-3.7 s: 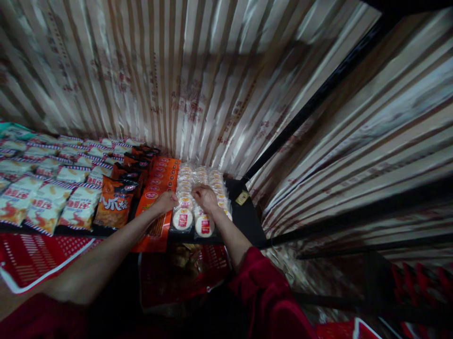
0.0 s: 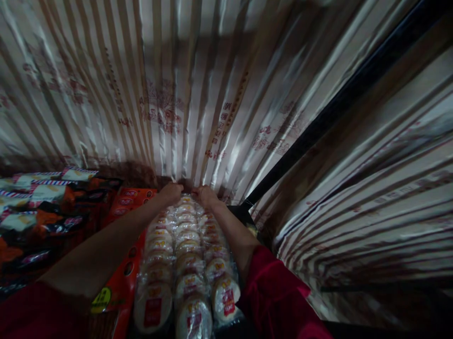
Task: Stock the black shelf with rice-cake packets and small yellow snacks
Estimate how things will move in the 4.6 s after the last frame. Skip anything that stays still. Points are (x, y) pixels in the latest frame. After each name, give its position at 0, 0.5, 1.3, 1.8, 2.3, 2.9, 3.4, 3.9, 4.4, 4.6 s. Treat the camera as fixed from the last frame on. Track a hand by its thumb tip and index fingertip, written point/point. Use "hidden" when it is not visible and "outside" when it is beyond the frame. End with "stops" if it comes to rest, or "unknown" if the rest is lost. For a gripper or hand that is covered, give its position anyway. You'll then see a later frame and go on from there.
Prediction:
left hand: (177, 196)/(183, 197) (179, 193)/(182, 196) (178, 198)/(181, 200) (180, 199)/(181, 201) (180, 198)/(182, 200) (180, 200)/(181, 201) (181, 198)/(184, 199) (180, 205)/(180, 208) stops
right hand: (193, 194)/(191, 197) (193, 194)/(190, 196) (192, 200)/(189, 201) (194, 200)/(191, 201) (195, 199)/(192, 200) (191, 208)/(189, 211) (192, 209)/(189, 210) (193, 207)/(190, 210) stops

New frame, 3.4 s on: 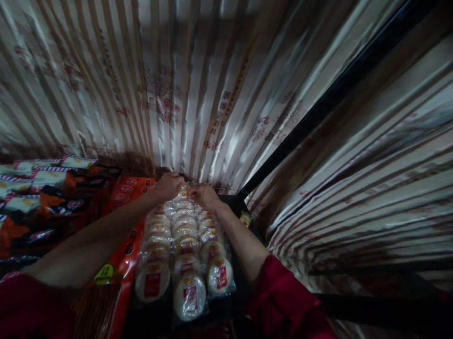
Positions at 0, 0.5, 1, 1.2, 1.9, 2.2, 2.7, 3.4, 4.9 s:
left hand: (180, 186)/(183, 187) (179, 193)/(178, 196) (179, 192)/(179, 194) (179, 191)/(179, 193) (179, 191)/(178, 194) (179, 191)/(178, 194) (180, 199)/(178, 202) stops
right hand: (190, 196)/(187, 197) (191, 194)/(188, 197) (193, 194)/(189, 197) (193, 194)/(189, 194) (189, 200)/(189, 202) (189, 204)/(188, 205) (191, 202)/(190, 204) (193, 202)/(190, 202) (192, 210)/(191, 212)

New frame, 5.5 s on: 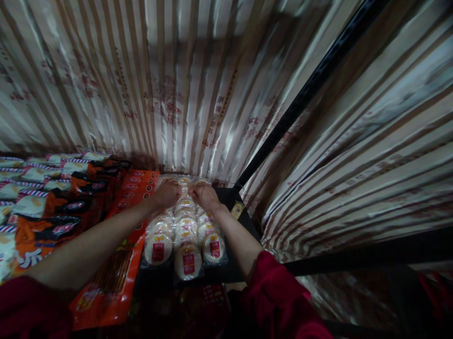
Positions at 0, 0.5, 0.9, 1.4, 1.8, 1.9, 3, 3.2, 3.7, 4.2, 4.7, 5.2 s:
left hand: (179, 194)/(178, 197) (180, 194)/(178, 197) (180, 194)/(179, 196) (179, 194)/(178, 197) (179, 196)/(180, 197) (180, 198)/(179, 201) (182, 203)/(181, 204) (183, 211)/(181, 212) stops
right hand: (192, 194)/(191, 196) (192, 195)/(190, 194) (190, 199)/(188, 200) (190, 206)/(189, 207) (191, 204)/(190, 206) (191, 203)/(190, 205) (194, 202)/(191, 203) (194, 201)/(190, 202) (194, 202)/(190, 202) (192, 209)/(189, 208) (193, 212)/(191, 212) (194, 211)/(191, 211)

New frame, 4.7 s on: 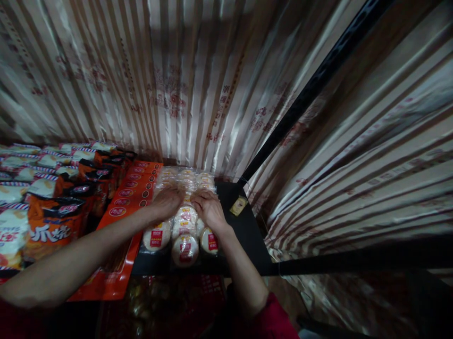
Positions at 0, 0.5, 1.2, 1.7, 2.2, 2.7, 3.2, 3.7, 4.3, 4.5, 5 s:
left hand: (183, 201)/(182, 199) (182, 201)/(180, 202) (181, 199)/(180, 200) (181, 199)/(181, 200) (181, 199)/(181, 200) (180, 202)/(179, 203) (179, 207)/(177, 208) stops
right hand: (192, 203)/(190, 203) (193, 202)/(191, 202) (193, 200)/(191, 200) (190, 211)/(190, 212) (191, 211)/(191, 213) (191, 208)/(191, 211) (192, 208)/(192, 210) (192, 208)/(191, 208) (185, 228)/(186, 227) (186, 230)/(187, 230) (185, 225)/(190, 228)

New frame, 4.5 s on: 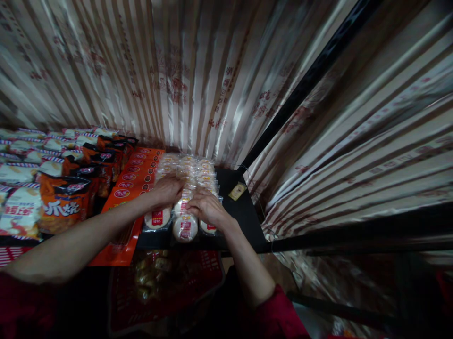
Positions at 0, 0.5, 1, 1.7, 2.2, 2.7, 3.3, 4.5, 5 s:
left hand: (182, 191)/(180, 191) (181, 191)/(180, 191) (186, 223)/(187, 220) (186, 223)/(188, 222) (196, 179)/(197, 183) (195, 157)/(198, 160) (199, 157)/(199, 159) stops
right hand: (187, 210)/(188, 211) (186, 206)/(190, 209) (187, 204)/(190, 207) (188, 204)/(189, 204) (218, 170)/(214, 169) unknown

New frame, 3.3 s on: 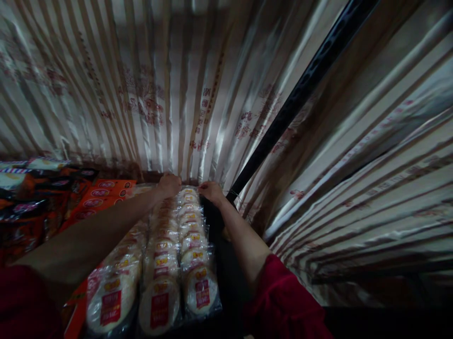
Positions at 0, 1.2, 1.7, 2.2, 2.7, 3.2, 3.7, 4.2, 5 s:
left hand: (179, 187)/(179, 187) (180, 186)/(183, 185) (181, 187)/(181, 190) (180, 189)/(180, 193) (178, 189)/(180, 191) (179, 189)/(180, 191) (179, 188)/(179, 191) (178, 188)/(179, 190) (181, 194)/(180, 197)

